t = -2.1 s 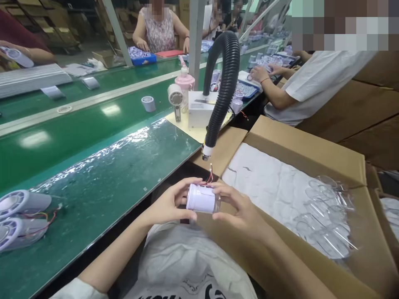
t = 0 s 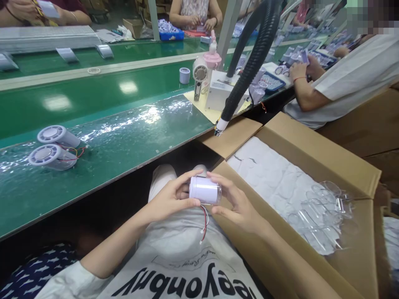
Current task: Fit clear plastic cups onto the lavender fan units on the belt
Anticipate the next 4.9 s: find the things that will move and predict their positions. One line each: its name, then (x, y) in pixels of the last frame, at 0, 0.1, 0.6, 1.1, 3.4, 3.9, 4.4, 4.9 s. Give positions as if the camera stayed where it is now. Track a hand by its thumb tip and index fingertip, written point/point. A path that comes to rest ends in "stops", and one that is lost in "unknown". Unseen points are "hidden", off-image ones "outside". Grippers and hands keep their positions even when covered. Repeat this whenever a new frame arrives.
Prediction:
lavender fan unit: (204, 190) (207, 178) (210, 149) (205, 170) (146, 80) stops
lavender fan unit: (53, 156) (53, 156) (53, 156) (53, 156) (53, 156) (57, 160) (138, 163) (186, 177)
clear plastic cup: (214, 192) (216, 180) (217, 152) (212, 170) (149, 83) stops
clear plastic cup: hidden hidden hidden hidden hidden hidden (209, 179) (199, 175)
left hand: (199, 204)/(204, 171) (204, 187)/(205, 160) (212, 148)/(212, 140) (201, 177)/(211, 154) (135, 76)/(126, 73) (49, 172)/(60, 147) (128, 148)/(140, 154) (192, 171)/(196, 176)
right hand: (211, 210)/(211, 177) (212, 194)/(214, 171) (216, 157)/(220, 145) (218, 169)/(207, 156) unknown

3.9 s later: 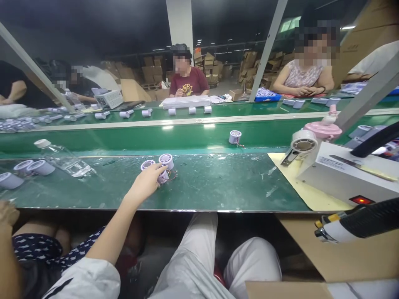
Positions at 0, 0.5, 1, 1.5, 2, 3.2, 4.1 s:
lavender fan unit: (162, 175) (208, 210) (253, 264) (264, 268) (274, 274) (278, 287) (276, 292)
clear plastic cup: hidden outside (281, 279) (295, 294) (300, 293) outside outside
left hand: (156, 182)/(168, 168) (207, 194)/(213, 202) (267, 266)/(270, 276) outside/(279, 264) (272, 287)/(277, 251) outside/(288, 266) outside/(286, 272)

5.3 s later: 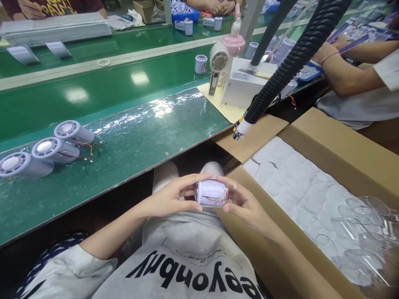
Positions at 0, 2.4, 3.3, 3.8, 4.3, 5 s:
lavender fan unit: (211, 194) (161, 70) stops
lavender fan unit: (74, 132) (135, 146) (198, 180) (202, 181) (204, 188) (207, 189)
clear plastic cup: (220, 194) (162, 75) stops
clear plastic cup: hidden (229, 186) (213, 182) (214, 182) (218, 188) (218, 192)
left hand: (204, 213)/(216, 176) (127, 127)/(150, 146) (208, 189)/(210, 168) (205, 193)/(208, 165) (202, 208)/(213, 169) (202, 210)/(213, 172)
right hand: (221, 205)/(216, 178) (224, 193)/(215, 174) (211, 180)/(214, 191) (213, 193)/(211, 177) (215, 201)/(214, 177) (220, 184)/(215, 180)

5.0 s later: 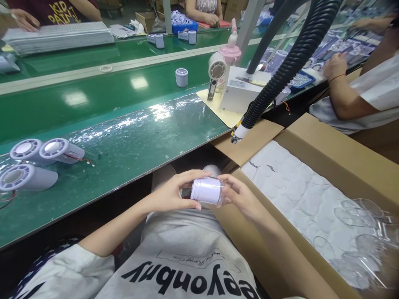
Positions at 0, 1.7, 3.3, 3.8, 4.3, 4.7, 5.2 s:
lavender fan unit: (206, 191) (217, 176) (140, 80) (150, 83) stops
lavender fan unit: (61, 151) (61, 151) hidden (66, 157) (141, 154) (199, 182) (206, 183)
clear plastic cup: (218, 194) (226, 180) hidden (151, 88) stops
clear plastic cup: hidden hidden hidden hidden (241, 184) (214, 188) (218, 182)
left hand: (202, 212)/(213, 174) (215, 189)/(226, 163) (159, 83)/(153, 76) (83, 156)/(85, 137) (131, 136)/(149, 146) (207, 173)/(209, 175) (208, 196)/(214, 170)
right hand: (220, 186)/(214, 182) (228, 169)/(214, 189) unknown

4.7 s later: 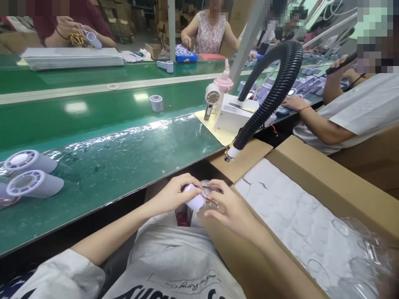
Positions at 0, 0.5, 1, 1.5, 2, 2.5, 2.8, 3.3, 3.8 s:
lavender fan unit: (194, 198) (201, 199) (202, 202) (203, 207) (204, 208) (205, 209) (205, 207) (204, 208) (228, 170)
clear plastic cup: (208, 205) (213, 199) (212, 204) (214, 208) (214, 210) (216, 212) (215, 210) (214, 211) (234, 178)
left hand: (202, 190)/(204, 191) (202, 213)/(208, 186) (197, 221)/(206, 185) (197, 228)/(209, 190) (197, 230)/(210, 191) (198, 231)/(211, 192) (201, 224)/(209, 191) (198, 227)/(207, 189) (229, 167)/(228, 161)
right hand: (207, 205)/(203, 203) (214, 195)/(213, 198) (210, 217)/(209, 198) (213, 216)/(210, 196) (216, 203)/(211, 198) (216, 190)/(205, 210) (217, 190)/(204, 218) (208, 225)/(210, 197) (222, 181)/(231, 169)

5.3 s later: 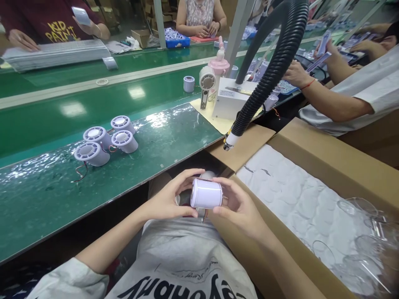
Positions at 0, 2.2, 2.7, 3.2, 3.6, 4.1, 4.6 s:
lavender fan unit: (206, 194) (156, 91) stops
lavender fan unit: (125, 141) (142, 160) (176, 186) (188, 192) (195, 196) (197, 197) (203, 192)
clear plastic cup: (217, 196) (157, 95) stops
clear plastic cup: hidden hidden (205, 194) (205, 188) (206, 198) (208, 198) (214, 194)
left hand: (199, 217)/(203, 172) (144, 166)/(155, 147) (182, 190)/(181, 163) (197, 200)/(196, 169) (199, 213)/(204, 184) (196, 209)/(204, 180) (200, 206)/(206, 173)

